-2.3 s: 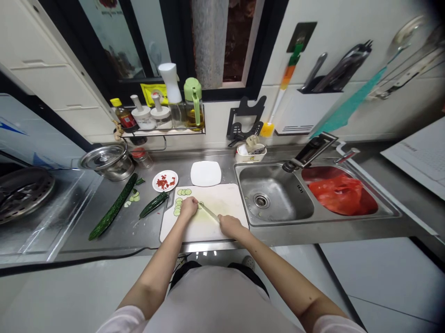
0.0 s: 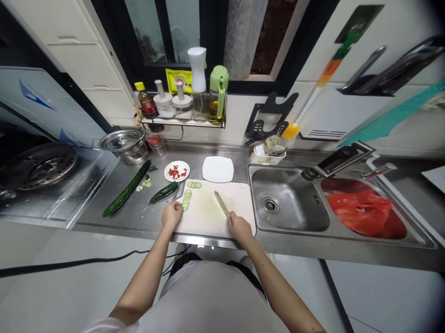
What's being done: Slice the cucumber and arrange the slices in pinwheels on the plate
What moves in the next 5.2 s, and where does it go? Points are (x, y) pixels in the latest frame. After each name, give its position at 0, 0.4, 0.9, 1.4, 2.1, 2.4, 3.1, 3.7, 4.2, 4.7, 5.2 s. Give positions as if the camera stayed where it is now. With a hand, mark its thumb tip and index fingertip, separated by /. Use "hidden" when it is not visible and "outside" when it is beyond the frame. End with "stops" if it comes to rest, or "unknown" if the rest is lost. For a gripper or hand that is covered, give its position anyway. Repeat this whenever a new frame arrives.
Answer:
kitchen knife with black handle: (225, 208) (225, 208) (224, 207) (225, 209) (222, 211) (220, 213) (219, 214) (218, 213) (217, 213) (220, 217) (220, 217)
round cucumber slice: (190, 184) (190, 184) (191, 185) (195, 185) (208, 200) stops
left hand: (180, 208)/(181, 206) (181, 208)/(181, 206) (193, 191)/(192, 185) (197, 187)/(197, 184) (203, 199)/(206, 197) (202, 198)/(205, 198) (202, 198)/(206, 198) (204, 199)/(206, 198) (205, 199)/(205, 197) (204, 199)/(206, 198) (205, 200)/(208, 199)
right hand: (230, 218)/(230, 218) (230, 217)/(230, 218) (231, 218)/(230, 218) (231, 218)/(230, 218) (229, 219)/(228, 220) (227, 222)/(226, 222) (227, 226)/(224, 223) (227, 226)/(223, 223) (226, 226)/(223, 224) (228, 230)/(225, 227) (228, 229)/(225, 227)

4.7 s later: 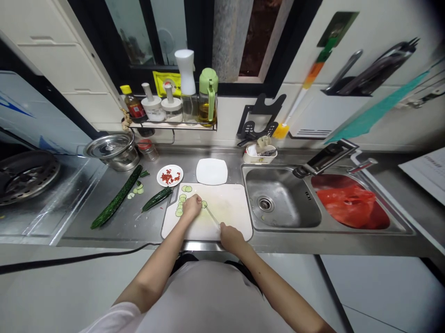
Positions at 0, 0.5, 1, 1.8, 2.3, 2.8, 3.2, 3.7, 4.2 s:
kitchen knife with black handle: (216, 220) (216, 220) (216, 220) (225, 217) (224, 214) stops
round cucumber slice: (204, 204) (205, 206) (205, 206) (206, 207) (204, 210) (190, 212) (179, 215) hidden hidden
right hand: (225, 233)/(221, 230) (225, 232)/(221, 230) (224, 231)/(221, 229) (233, 227)/(232, 228) (229, 222)/(230, 223) stops

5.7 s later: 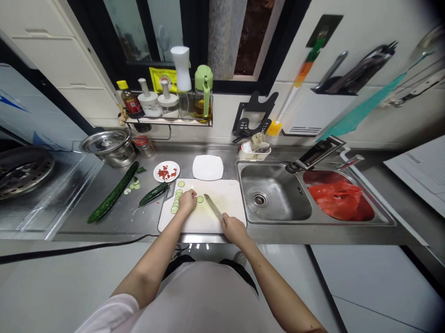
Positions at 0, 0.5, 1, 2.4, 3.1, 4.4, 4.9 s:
kitchen knife with black handle: (217, 211) (215, 215) (215, 214) (213, 213) (214, 214) (224, 201) (224, 200)
round cucumber slice: (200, 199) (199, 199) (199, 199) (200, 199) (202, 202) (203, 202) (189, 210)
left hand: (194, 197)/(196, 195) (193, 198)/(196, 196) (194, 198)/(196, 196) (198, 199)/(196, 196) (198, 200)/(200, 199) (201, 200)/(201, 199) (186, 209)/(186, 209)
right hand: (223, 219)/(223, 221) (223, 222)/(221, 223) (224, 222)/(221, 221) (221, 222)/(218, 221) (222, 223)/(219, 222) (230, 210)/(230, 210) (229, 210)/(228, 210)

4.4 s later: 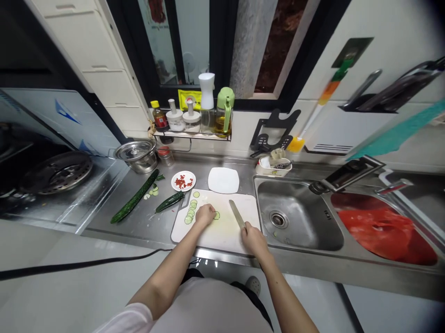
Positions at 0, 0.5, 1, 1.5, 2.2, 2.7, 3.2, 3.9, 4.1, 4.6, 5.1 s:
kitchen knife with black handle: (238, 217) (238, 217) (237, 217) (237, 216) (236, 216) (237, 217) (228, 225) (225, 226) stops
round cucumber slice: (216, 216) (201, 223) (188, 223) stops
round cucumber slice: (196, 194) (196, 194) (196, 194) (196, 194) (197, 194) (214, 210) stops
left hand: (214, 214)/(214, 212) (199, 222)/(199, 221) (185, 221)/(185, 221) (186, 214)/(186, 210) (195, 194)/(195, 192) (210, 207)/(212, 206) (209, 207)/(209, 206) (210, 207)/(209, 205) (210, 207)/(209, 205) (210, 207)/(209, 206) (212, 210)/(210, 207)
right hand: (245, 228)/(244, 228) (243, 228)/(242, 228) (242, 229)/(241, 228) (242, 229)/(241, 227) (243, 230)/(241, 227) (243, 229)/(241, 227) (236, 236)/(234, 235) (236, 240)/(232, 238) (236, 240)/(231, 237) (232, 235)/(229, 234) (231, 235)/(228, 233)

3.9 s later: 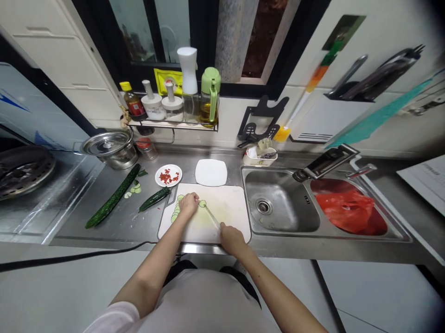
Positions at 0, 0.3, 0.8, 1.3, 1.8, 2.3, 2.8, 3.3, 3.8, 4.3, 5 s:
round cucumber slice: (202, 203) (203, 203) (203, 204) (202, 204) (203, 204) (204, 206) (204, 206) (203, 206) (203, 206) (206, 205) (183, 217)
left hand: (198, 201)/(198, 199) (198, 201)/(197, 199) (198, 201)/(197, 199) (201, 204)/(199, 201) (198, 202)/(201, 201) (199, 204)/(202, 203) (201, 205)/(202, 202) (198, 206)/(201, 198) (199, 206)/(202, 199) (202, 204)/(203, 198) (179, 215)/(181, 211)

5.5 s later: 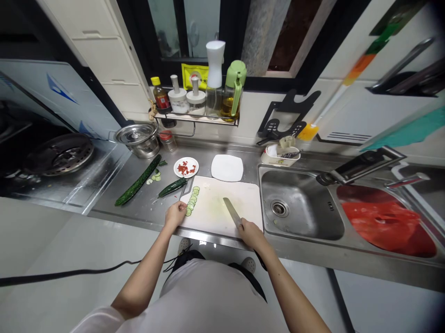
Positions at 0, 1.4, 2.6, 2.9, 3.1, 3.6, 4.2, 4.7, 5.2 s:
kitchen knife with black handle: (234, 216) (262, 211) (259, 204) stops
white square plate: (227, 167) (227, 167) (228, 168) (228, 171) (226, 180) (223, 201) stops
left hand: (184, 210)/(186, 207) (199, 201)/(199, 200) (213, 177)/(214, 176) (212, 180)/(212, 178) (209, 191)/(209, 189) (203, 213)/(203, 209) (203, 214)/(203, 210) (201, 213)/(199, 207) (187, 214)/(183, 212)
right hand: (241, 225)/(240, 226) (257, 212)/(262, 208) (244, 181)/(242, 177) (246, 182)/(243, 179) (246, 192)/(244, 187) (243, 215)/(241, 210) (242, 217)/(240, 211) (243, 215)/(243, 209) (245, 212)/(246, 207)

